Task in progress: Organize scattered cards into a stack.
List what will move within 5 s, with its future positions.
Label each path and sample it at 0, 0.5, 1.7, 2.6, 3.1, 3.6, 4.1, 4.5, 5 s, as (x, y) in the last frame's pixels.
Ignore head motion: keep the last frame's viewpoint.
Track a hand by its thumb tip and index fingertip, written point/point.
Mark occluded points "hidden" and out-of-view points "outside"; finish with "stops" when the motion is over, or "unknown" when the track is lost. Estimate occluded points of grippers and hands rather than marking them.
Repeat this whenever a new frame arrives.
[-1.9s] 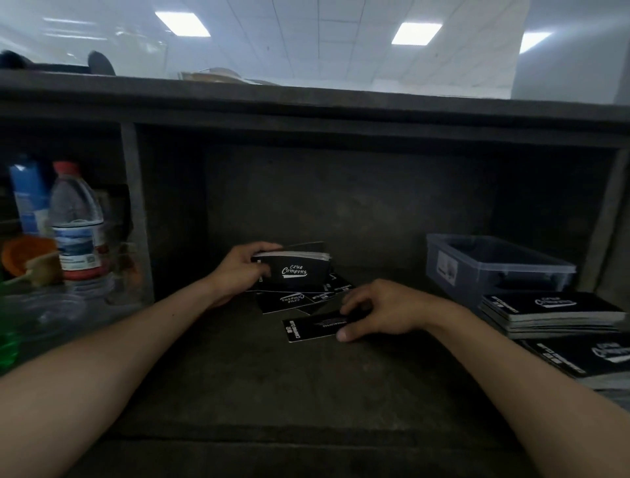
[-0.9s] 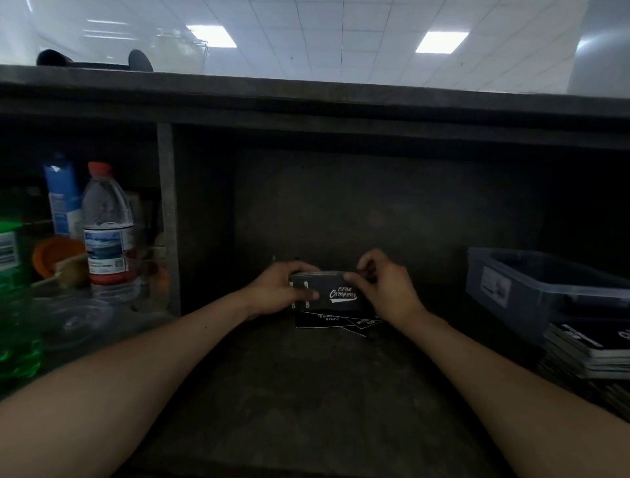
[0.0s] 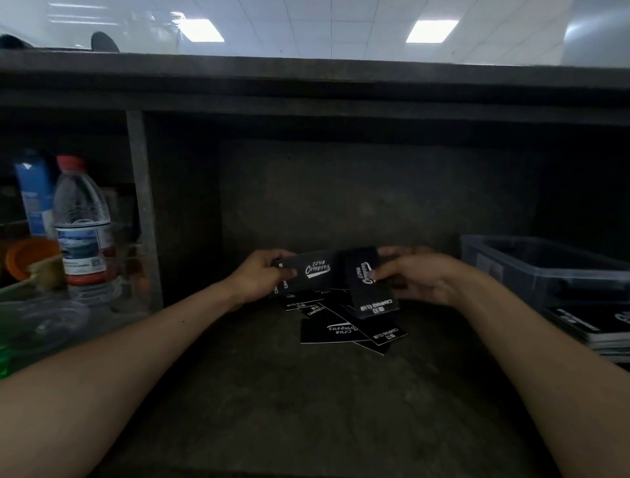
stack of black cards: (310, 271) (321, 279) (317, 279) (305, 284) (317, 281) stops
black card with white logo: (367, 281) (338, 286) hidden hidden hidden hidden hidden hidden hidden
black card with white logo: (338, 330) (338, 330) (338, 330) (347, 286) (323, 281) hidden hidden hidden hidden
black card with white logo: hidden hidden hidden (356, 333) (356, 333) (353, 332) (360, 342) (360, 344) (347, 305)
left hand: (293, 273)/(300, 261) (308, 289)/(311, 264) (307, 289)/(312, 265) (314, 265)/(312, 263) (295, 284)/(306, 260) (299, 292)/(306, 259) (296, 296)/(306, 259) (296, 298)/(307, 261) (294, 290)/(309, 262)
right hand: (368, 282)/(365, 257) (346, 300)/(368, 295) (347, 296)/(343, 281) (350, 281)/(365, 261) (343, 303)/(361, 280) (328, 339)/(323, 301) (358, 353)/(340, 323) (374, 363)/(342, 333) (351, 316)/(337, 300)

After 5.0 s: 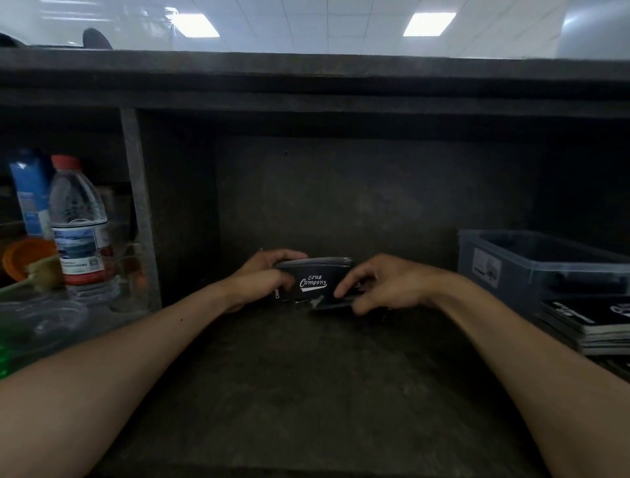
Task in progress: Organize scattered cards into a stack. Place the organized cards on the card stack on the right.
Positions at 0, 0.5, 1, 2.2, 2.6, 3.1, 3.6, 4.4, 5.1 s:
stack of black cards: (312, 278) (315, 274) (306, 266) (322, 277) (315, 241) (539, 289) (625, 342) stops
black card with white logo: (345, 301) (342, 279) hidden hidden hidden hidden hidden hidden hidden
left hand: (292, 287)/(307, 259) (304, 278)/(309, 259) (282, 263)/(288, 255) (308, 294)/(310, 265) (304, 248)/(305, 227) (615, 308)/(603, 292) (484, 306)/(470, 287) (307, 284)/(300, 283) (312, 288)/(317, 273)
right hand: (349, 312)/(335, 296) (379, 259)/(373, 259) (365, 309)/(373, 300) (332, 287)/(355, 261) (351, 233)/(349, 214) outside outside (340, 307)/(343, 283) (361, 317)/(379, 293)

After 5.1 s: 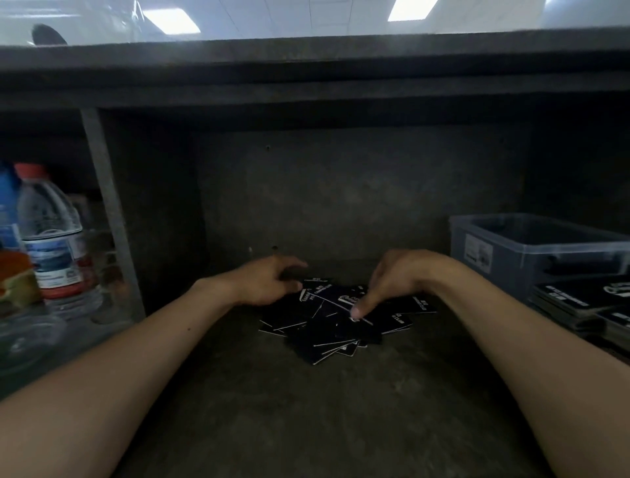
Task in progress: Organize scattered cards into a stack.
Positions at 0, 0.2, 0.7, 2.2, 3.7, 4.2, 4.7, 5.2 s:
stack of black cards: (340, 300) (338, 299) (316, 270) (315, 272) (306, 268) stops
black card with white logo: hidden hidden (381, 301) (368, 247) hidden hidden hidden hidden
black card with white logo: hidden hidden hidden hidden (289, 325) (289, 325) (289, 325) (301, 315)
left hand: (303, 286)/(307, 270) (299, 277)/(308, 275) (286, 273)/(297, 268) (285, 278)/(306, 258) (277, 275)/(289, 266) (277, 277)/(296, 265) (306, 282)/(307, 265) (293, 268)/(298, 267)
right hand: (352, 313)/(371, 287) (361, 318)/(353, 293) (365, 315)/(359, 290) (377, 221)/(376, 213) (299, 288)/(330, 291) (328, 317)/(345, 303) (331, 292)/(332, 265) (313, 329)/(300, 298)

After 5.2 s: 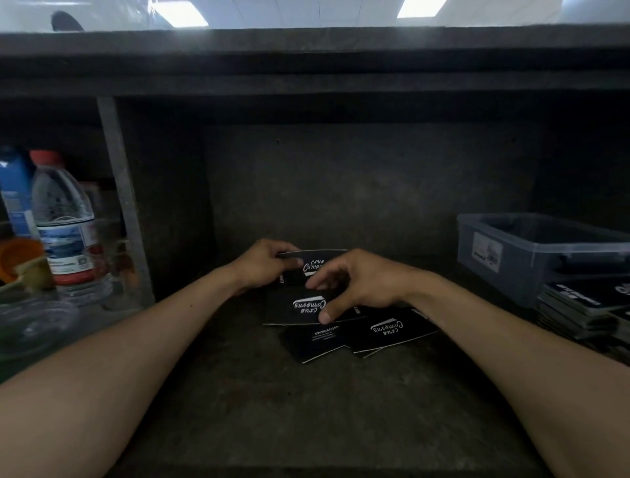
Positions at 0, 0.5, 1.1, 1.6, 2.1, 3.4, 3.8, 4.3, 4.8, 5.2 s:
stack of black cards: (313, 265) (302, 267) (316, 264) (313, 267) (309, 267) (312, 266) (296, 265) (290, 271) (313, 265) (313, 266)
black card with white logo: (310, 306) (345, 251) (320, 263) hidden hidden hidden hidden hidden hidden hidden
black card with white logo: hidden (317, 304) (317, 304) (330, 301) (364, 247) hidden hidden hidden hidden hidden
black card with white logo: hidden hidden hidden hidden (314, 304) (329, 305) (344, 276) (340, 256) hidden hidden
black card with white logo: hidden hidden hidden hidden hidden hidden (329, 306) (329, 306) (329, 306) (368, 259)
left hand: (300, 262)/(305, 261) (299, 259)/(312, 259) (298, 260)/(309, 254) (291, 262)/(306, 259) (290, 261)/(306, 259) (286, 271)/(302, 259) (284, 264)/(302, 259) (297, 259)/(315, 255) (291, 267)/(306, 257) (290, 269)/(307, 260)
right hand: (321, 321)/(307, 290) (351, 260)/(355, 214) (341, 284)/(355, 264) (354, 309)/(343, 288) (362, 264)/(368, 203) (341, 309)/(336, 289) (343, 280)/(337, 266) (347, 251)/(359, 240) (334, 322)/(318, 294) (362, 248)/(344, 206)

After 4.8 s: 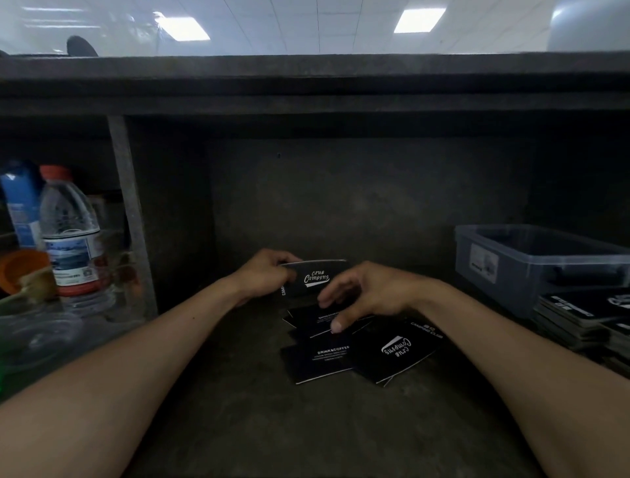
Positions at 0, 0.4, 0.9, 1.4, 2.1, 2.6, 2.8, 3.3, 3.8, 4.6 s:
black card with white logo: (330, 317) (367, 270) (336, 280) hidden hidden hidden hidden hidden hidden hidden
black card with white logo: (397, 347) (397, 347) (397, 347) (396, 335) (364, 290) (322, 276) hidden hidden hidden hidden
black card with white logo: hidden hidden hidden hidden (374, 335) (374, 335) (372, 333) (377, 269) (320, 273) hidden
black card with white logo: (327, 356) (327, 356) (327, 356) (327, 356) (327, 356) (327, 356) (327, 356) (327, 356) (327, 356) (333, 319)
left hand: (292, 278)/(306, 269) (291, 280)/(308, 271) (306, 283)/(313, 267) (293, 278)/(307, 266) (290, 281)/(310, 270) (294, 280)/(307, 267) (288, 280)/(307, 269) (288, 280)/(310, 270) (295, 278)/(306, 264) (283, 279)/(302, 265)
right hand: (335, 333)/(319, 305) (361, 260)/(344, 219) (354, 296)/(361, 278) (394, 349)/(376, 324) (370, 280)/(359, 251) (345, 279)/(358, 255) (366, 352)/(344, 319) (370, 256)/(355, 221) (337, 289)/(362, 270) (339, 348)/(323, 307)

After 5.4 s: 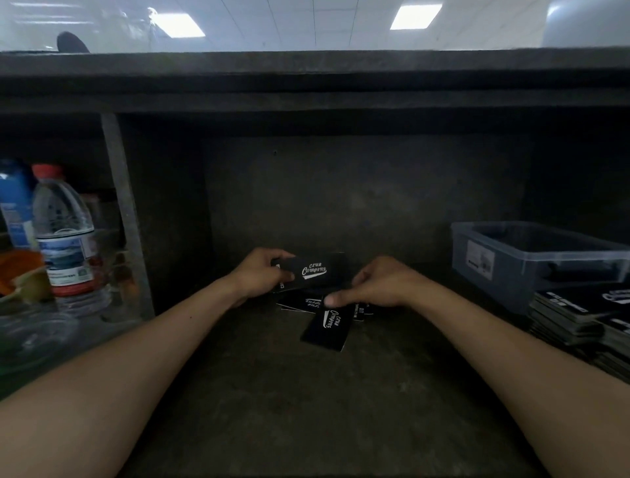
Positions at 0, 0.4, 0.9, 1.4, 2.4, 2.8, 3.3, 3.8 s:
black card with white logo: (331, 322) (356, 312) (335, 283) hidden hidden hidden hidden hidden
black card with white logo: (307, 302) (307, 302) (307, 302) (338, 315) hidden hidden hidden hidden
black card with white logo: hidden hidden hidden hidden (359, 321) (365, 327) (351, 287) (322, 276)
left hand: (291, 278)/(299, 262) (284, 281)/(299, 265) (314, 269)/(316, 268) (281, 281)/(302, 270) (296, 281)/(303, 263) (296, 282)/(303, 264) (297, 237)/(308, 264) (300, 284)/(314, 266)
right hand: (327, 306)/(356, 299) (354, 319)/(353, 285) (347, 295)/(354, 265) (346, 323)/(337, 301) (342, 318)/(345, 286) (346, 334)/(318, 289) (359, 254)/(357, 250) (338, 284)/(353, 243)

